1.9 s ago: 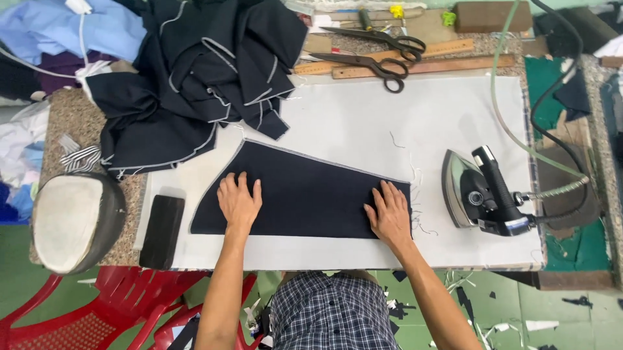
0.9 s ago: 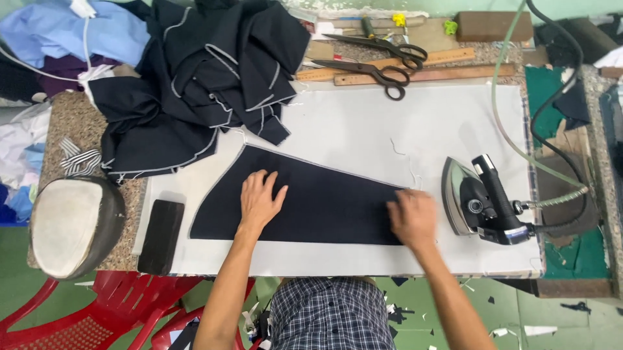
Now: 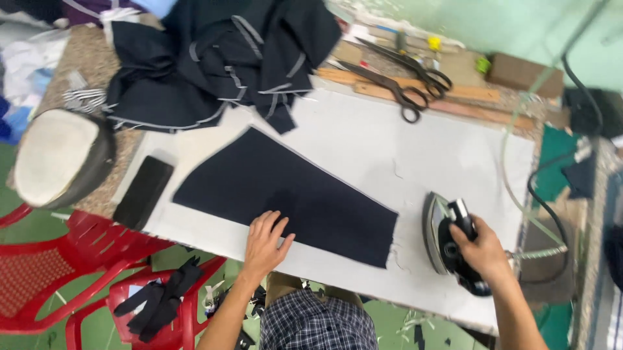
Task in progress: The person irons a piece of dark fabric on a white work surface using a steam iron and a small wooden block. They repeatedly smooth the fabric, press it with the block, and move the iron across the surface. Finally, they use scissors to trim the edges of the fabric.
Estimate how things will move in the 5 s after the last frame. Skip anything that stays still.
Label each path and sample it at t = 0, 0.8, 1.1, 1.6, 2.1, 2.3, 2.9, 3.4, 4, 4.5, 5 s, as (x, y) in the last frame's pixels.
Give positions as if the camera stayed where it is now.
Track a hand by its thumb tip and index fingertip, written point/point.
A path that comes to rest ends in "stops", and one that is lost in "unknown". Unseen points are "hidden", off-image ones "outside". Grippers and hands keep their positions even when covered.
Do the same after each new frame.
steam iron: (458, 245) (259, 142) (255, 159) (199, 194) (201, 194) (195, 195) (177, 197) (226, 211) (264, 227) (272, 234) (273, 231)
black wooden pressing block: (143, 192) (135, 183) (138, 189) (171, 258) (274, 227) (267, 221) (183, 260) (164, 204) (175, 203) stops
left hand: (293, 233)/(287, 219) (159, 185)/(131, 170) (161, 191)/(135, 175) (189, 262)/(159, 252) (289, 233)/(281, 210) (278, 221)/(280, 204) (187, 279)/(185, 251) (184, 208)/(165, 189) (386, 264)/(366, 246) (397, 268)/(379, 245) (394, 288)/(387, 267)
right hand: (451, 227)/(465, 217) (234, 131)/(253, 122) (230, 155)/(246, 142) (169, 204)/(181, 185) (170, 203)/(182, 183) (164, 202)/(178, 184) (144, 206)/(156, 186) (198, 223)/(208, 205) (235, 237)/(248, 220) (245, 243)/(256, 226) (247, 249)/(255, 229)

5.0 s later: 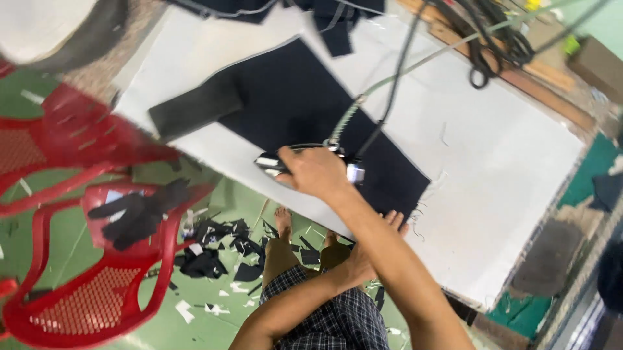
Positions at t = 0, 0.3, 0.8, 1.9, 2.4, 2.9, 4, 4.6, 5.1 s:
steam iron: (307, 167) (306, 164) (311, 168) (355, 217) (365, 226) (373, 233) (384, 229) (394, 225) (394, 224)
left hand: (409, 255)/(405, 233) (420, 240)/(412, 206) (437, 213)/(412, 188) (450, 207)/(428, 186) (441, 195)/(432, 181) (480, 222)/(479, 210) (316, 277)/(319, 273) (229, 115)/(209, 91) (223, 101)/(211, 69)
right hand: (278, 180)/(288, 160) (275, 180)/(283, 160) (279, 176)/(288, 157) (330, 213)/(339, 194) (343, 223)/(352, 203) (350, 229)/(361, 210) (362, 234)/(362, 209) (381, 232)/(389, 219) (385, 234)/(395, 224)

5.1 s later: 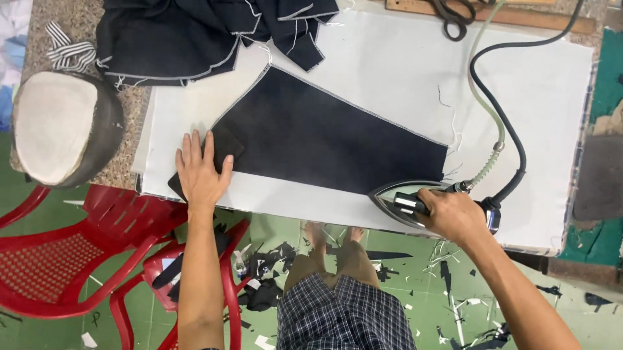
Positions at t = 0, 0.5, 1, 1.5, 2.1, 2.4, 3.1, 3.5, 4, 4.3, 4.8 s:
steam iron: (428, 207) (430, 209) (429, 209) (429, 209) (387, 201) (387, 201) (385, 201) (385, 201) (385, 202) (367, 198) (277, 179)
black wooden pressing block: (207, 163) (203, 167) (205, 166) (207, 166) (180, 150) (177, 150) (178, 152) (176, 152) (174, 152) (173, 148) (179, 144)
left hand: (231, 156)/(211, 133) (231, 156)/(210, 134) (231, 157)/(207, 135) (231, 159)/(208, 139) (206, 152)/(184, 127) (205, 150)/(180, 127) (205, 150)/(179, 128) (204, 150)/(179, 129) (204, 151)/(179, 129) (200, 157)/(177, 132) (197, 153)/(177, 132)
right hand: (424, 220)/(429, 207) (424, 217)/(427, 206) (422, 215)/(425, 209) (420, 219)/(424, 208) (378, 204)/(381, 198) (375, 205)/(379, 197) (375, 203)/(379, 196) (376, 204)/(379, 196) (376, 205)/(379, 196) (354, 202)/(358, 192) (244, 192)/(251, 175)

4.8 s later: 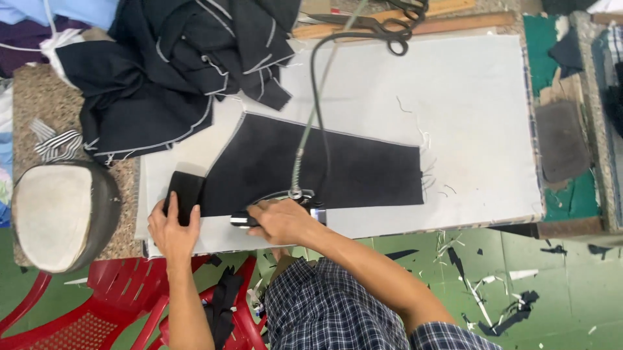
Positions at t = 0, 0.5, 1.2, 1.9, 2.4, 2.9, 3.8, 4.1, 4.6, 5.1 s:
steam iron: (277, 214) (347, 205) (444, 199) (431, 199) (419, 199) (423, 201) (462, 206) (444, 206) (402, 203) (402, 203)
black wooden pressing block: (180, 204) (228, 204) (352, 201) (273, 201) (229, 189) (230, 195) stops
left hand: (197, 207)/(175, 193) (243, 214)/(231, 189) (358, 216)/(367, 194) (282, 219)/(283, 189) (245, 194)/(224, 176) (383, 220)/(366, 203) (395, 221)/(379, 202) (393, 221)/(376, 202) (349, 217)/(319, 201) (337, 226)/(309, 208)
right hand: (250, 233)/(253, 216) (323, 225)/(328, 208) (428, 217)/(426, 197) (418, 217)/(419, 198) (402, 214)/(398, 193) (408, 213)/(413, 198) (454, 215)/(460, 201) (438, 216)/(440, 200) (391, 213)/(394, 199) (382, 211)/(391, 199)

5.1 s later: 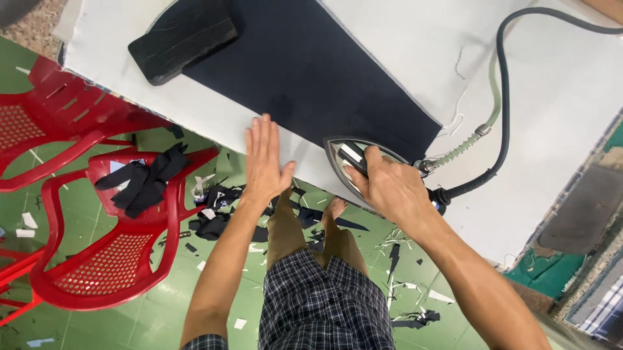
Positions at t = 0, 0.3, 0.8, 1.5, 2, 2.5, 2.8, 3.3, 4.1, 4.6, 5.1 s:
steam iron: (378, 175) (414, 197) (399, 191) (421, 204) (422, 207) (375, 177) (355, 166) (382, 182) (348, 168) (354, 170) (354, 170)
left hand: (295, 160)/(276, 123) (246, 126)/(214, 89) (190, 59)/(167, 23) (196, 67)/(166, 23) (196, 66)/(166, 23) (193, 65)/(165, 22) (194, 65)/(164, 24) (195, 67)/(165, 24) (191, 78)/(161, 31) (193, 74)/(161, 30) (192, 72)/(162, 27)
right hand: (350, 171)/(369, 164) (393, 198)/(413, 190) (371, 196)/(395, 187) (404, 207)/(423, 200) (406, 214)/(423, 197) (348, 178)/(366, 171) (327, 166)/(349, 161) (363, 185)/(380, 179) (316, 168)/(332, 154) (450, 216)/(456, 199) (479, 259)/(511, 231)

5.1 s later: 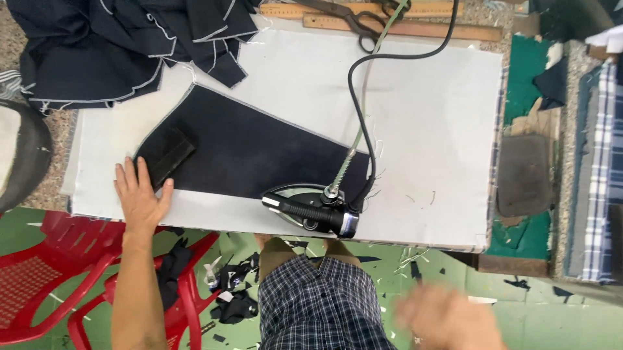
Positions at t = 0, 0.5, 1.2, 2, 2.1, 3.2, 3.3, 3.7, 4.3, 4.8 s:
steam iron: (310, 210) (302, 205) (333, 207) (468, 237) (482, 227) (211, 101) (229, 108) (358, 137) (454, 156) (356, 175)
black wooden pressing block: (162, 161) (162, 156) (211, 185) (373, 209) (391, 218) (155, 151) (157, 152) (242, 159) (309, 150) (218, 146)
left hand: (169, 182)/(140, 158) (173, 180)/(145, 156) (226, 199)/(220, 169) (363, 220)/(390, 202) (381, 229)/(407, 216) (179, 157)/(153, 138) (181, 158)/(154, 138) (252, 173)/(241, 146) (313, 166)/(313, 140) (234, 154)/(216, 136)
right hand: (412, 242)/(425, 212) (295, 219)/(281, 194) (312, 218)/(321, 203) (462, 222)/(475, 219) (475, 211)/(495, 208) (173, 89)/(198, 86) (192, 97)/(217, 93) (337, 127)/(353, 125) (453, 130)/(469, 135) (335, 173)/(349, 168)

